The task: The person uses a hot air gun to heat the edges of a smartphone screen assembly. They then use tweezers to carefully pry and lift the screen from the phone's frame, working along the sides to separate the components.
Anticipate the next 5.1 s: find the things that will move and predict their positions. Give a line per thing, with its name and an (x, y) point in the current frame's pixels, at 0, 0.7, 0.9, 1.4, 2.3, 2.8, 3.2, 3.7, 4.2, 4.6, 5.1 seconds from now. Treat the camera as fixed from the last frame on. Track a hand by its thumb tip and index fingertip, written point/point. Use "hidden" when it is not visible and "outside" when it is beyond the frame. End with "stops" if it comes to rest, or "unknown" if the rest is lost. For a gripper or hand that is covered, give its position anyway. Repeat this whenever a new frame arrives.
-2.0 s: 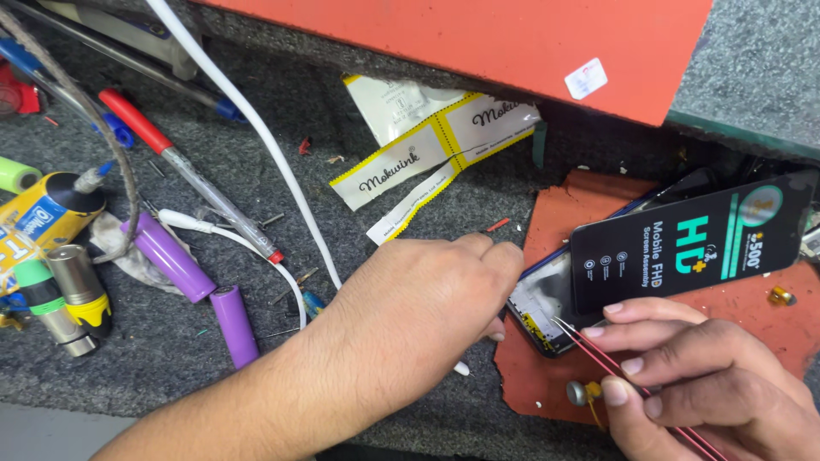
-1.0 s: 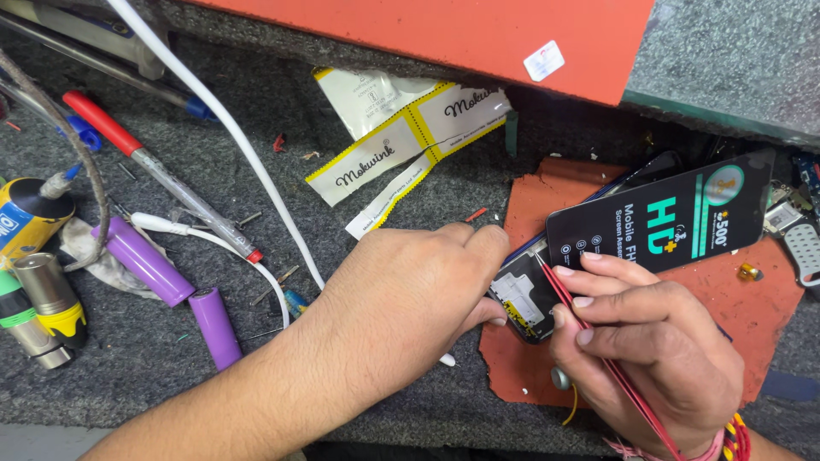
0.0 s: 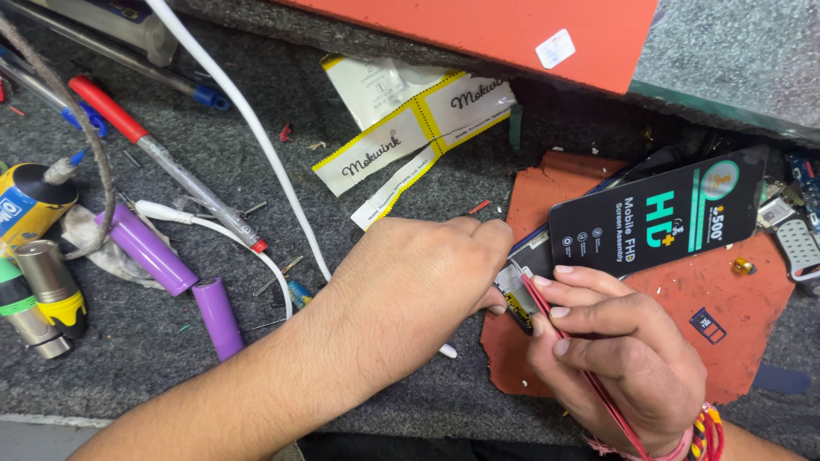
red tweezers: (580, 361) (572, 368) (574, 366) (571, 369) (571, 368) (570, 362) (558, 370) (564, 374) (568, 365) (544, 387) (568, 377)
left hand: (503, 312)/(480, 263) (502, 311)/(479, 262) (502, 310)/(480, 262) (504, 310)/(477, 263) (503, 305)/(478, 262) (502, 307)/(477, 264) (498, 293)/(476, 261) (481, 278)/(476, 259) (496, 295)/(476, 260) (476, 277)/(474, 257) (483, 283)/(478, 258)
right hand: (531, 322)/(569, 346) (519, 326)/(559, 352) (521, 324)/(562, 349) (518, 328)/(558, 356) (519, 325)/(560, 353) (519, 325)/(560, 350) (511, 329)/(545, 354) (511, 336)/(545, 358) (515, 323)/(554, 348) (506, 368)/(528, 361) (512, 339)/(549, 352)

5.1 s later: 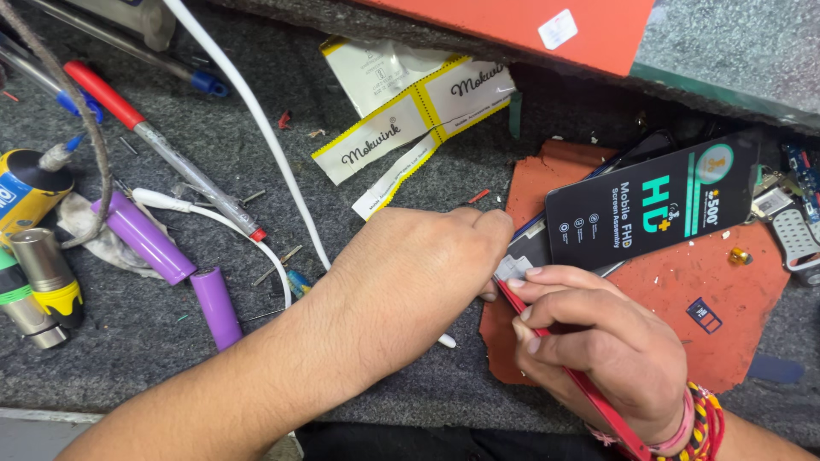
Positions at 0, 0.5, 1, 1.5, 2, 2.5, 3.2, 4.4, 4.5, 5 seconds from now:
red tweezers: (569, 369) (584, 354) (585, 355) (640, 384) (656, 401) (648, 406) (649, 407) (682, 384) (667, 390) (679, 386)
left hand: (483, 275)/(477, 250) (471, 269)/(478, 247) (470, 268)/(478, 247) (480, 276)/(479, 253) (490, 285)/(481, 254) (510, 319)/(484, 248) (526, 318)/(484, 252) stops
right hand: (512, 331)/(549, 344) (524, 319)/(559, 339) (527, 328)/(561, 343) (565, 358)/(606, 371) (587, 376)/(629, 392) (561, 376)/(597, 379) (563, 362)/(607, 376) (600, 328)/(641, 356) (589, 337)/(630, 361) (602, 326)/(632, 351)

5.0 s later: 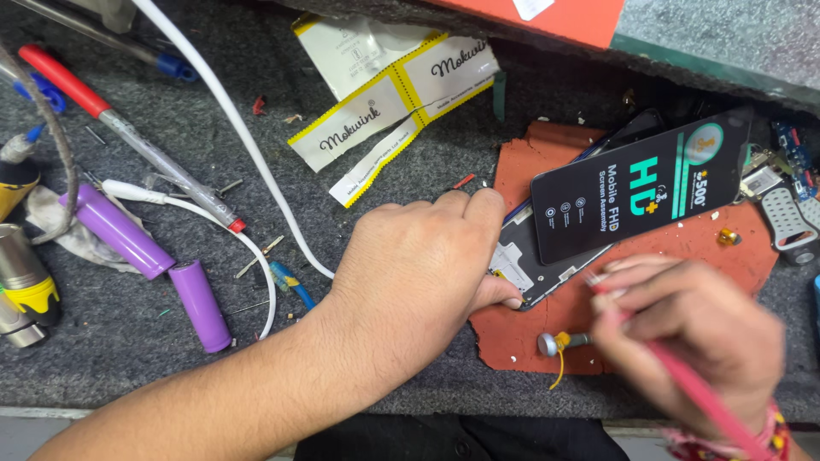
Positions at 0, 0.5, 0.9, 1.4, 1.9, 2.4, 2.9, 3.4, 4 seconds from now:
red tweezers: (671, 365) (625, 389) (637, 384) (633, 382) (614, 395) (626, 389) (619, 386) (620, 384) (637, 379)
right hand: (596, 308)/(626, 332) (560, 336)/(598, 359) (561, 327)/(601, 352) (564, 326)/(601, 351) (552, 339)/(592, 365) (552, 337)/(592, 364) (554, 328)/(589, 357) (548, 336)/(592, 363) (569, 320)/(602, 347)

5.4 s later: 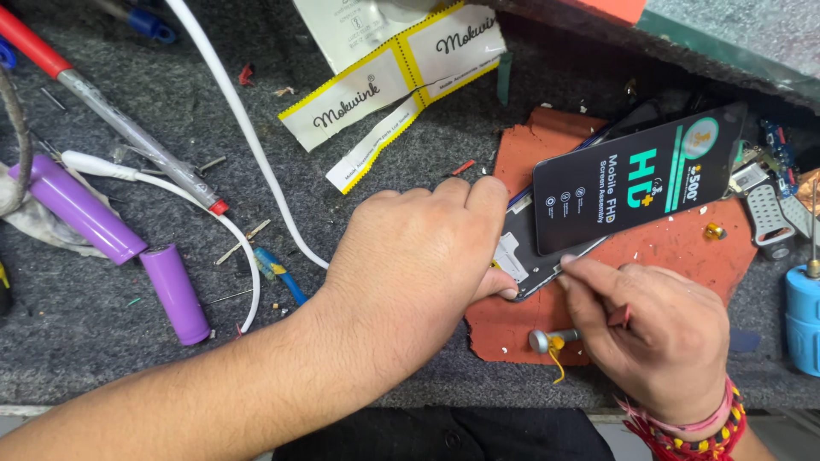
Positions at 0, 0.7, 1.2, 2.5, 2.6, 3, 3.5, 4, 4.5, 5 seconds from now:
red tweezers: (612, 314) (586, 295) (740, 316) (759, 263) (759, 275) (723, 279) (716, 326) (719, 336) (720, 325) (704, 339)
black HD+ screen assembly: (639, 179) (639, 179) (639, 179) (627, 167) (628, 168) (631, 171) (634, 171) (637, 169) (637, 168) (630, 171)
opened smartphone frame: (577, 209) (574, 208) (575, 206) (589, 203) stops
left hand: (512, 297)/(475, 225) (512, 295)/(475, 223) (509, 293)/(472, 223) (513, 313)/(490, 235) stops
right hand: (573, 284)/(578, 274) (551, 302)/(554, 280) (673, 270)/(685, 276) (739, 257)/(690, 265) (737, 273)/(689, 265) (641, 317)/(678, 273) (625, 300)/(659, 293) (620, 299)/(657, 297) (626, 289)/(660, 289) (617, 286)/(654, 296)

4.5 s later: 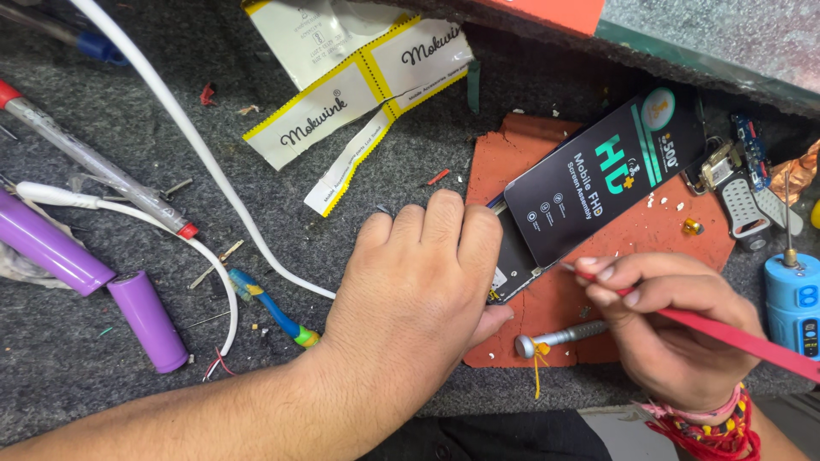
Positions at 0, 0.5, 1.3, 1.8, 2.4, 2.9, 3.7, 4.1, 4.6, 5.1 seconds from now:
red tweezers: (692, 320) (678, 335) (719, 286) (723, 268) (725, 285) (669, 317) (669, 321) (695, 315) (692, 319) (676, 329)
right hand: (602, 290)/(634, 289) (594, 288)/(629, 296) (631, 256)/(667, 269) (642, 241)/(686, 251) (645, 246)/(689, 264) (607, 263)/(639, 284) (608, 278)/(639, 298) (620, 263)/(658, 285) (615, 263)/(647, 289) (599, 278)/(630, 301)

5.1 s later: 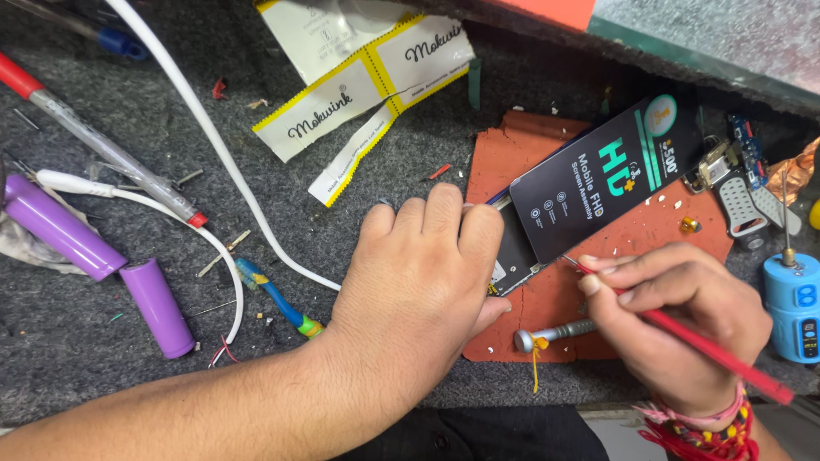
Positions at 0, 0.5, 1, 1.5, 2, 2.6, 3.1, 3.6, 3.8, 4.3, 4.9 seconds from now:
red tweezers: (676, 328) (690, 335) (668, 342) (688, 330) (665, 343) (652, 348) (667, 347) (703, 313) (675, 329) (665, 332) (741, 298)
black HD+ screen assembly: (607, 175) (609, 175) (610, 176) (610, 175) (605, 178) (606, 175) (609, 175) (606, 175) (604, 176) (602, 174) (605, 192)
opened smartphone frame: (568, 210) (568, 210) (568, 210) (569, 210) (566, 212) (565, 210) (568, 209) (566, 209) (564, 209) (562, 208) (554, 220)
left hand: (494, 318)/(474, 245) (494, 318)/(474, 247) (494, 319)/(473, 246) (493, 317)/(473, 247) (493, 318)/(469, 248) (492, 317)/(469, 247) (493, 317)/(473, 246) (493, 320)/(473, 247) (494, 319)/(472, 245) (491, 315)/(470, 244) (470, 310)/(470, 221)
right hand: (600, 276)/(632, 299) (608, 272)/(645, 298) (590, 287)/(632, 318) (610, 268)/(644, 297) (593, 288)/(626, 311) (578, 295)/(618, 318) (589, 289)/(626, 315) (613, 261)/(644, 293) (606, 269)/(642, 300) (600, 272)/(639, 300) (665, 259)/(702, 284)

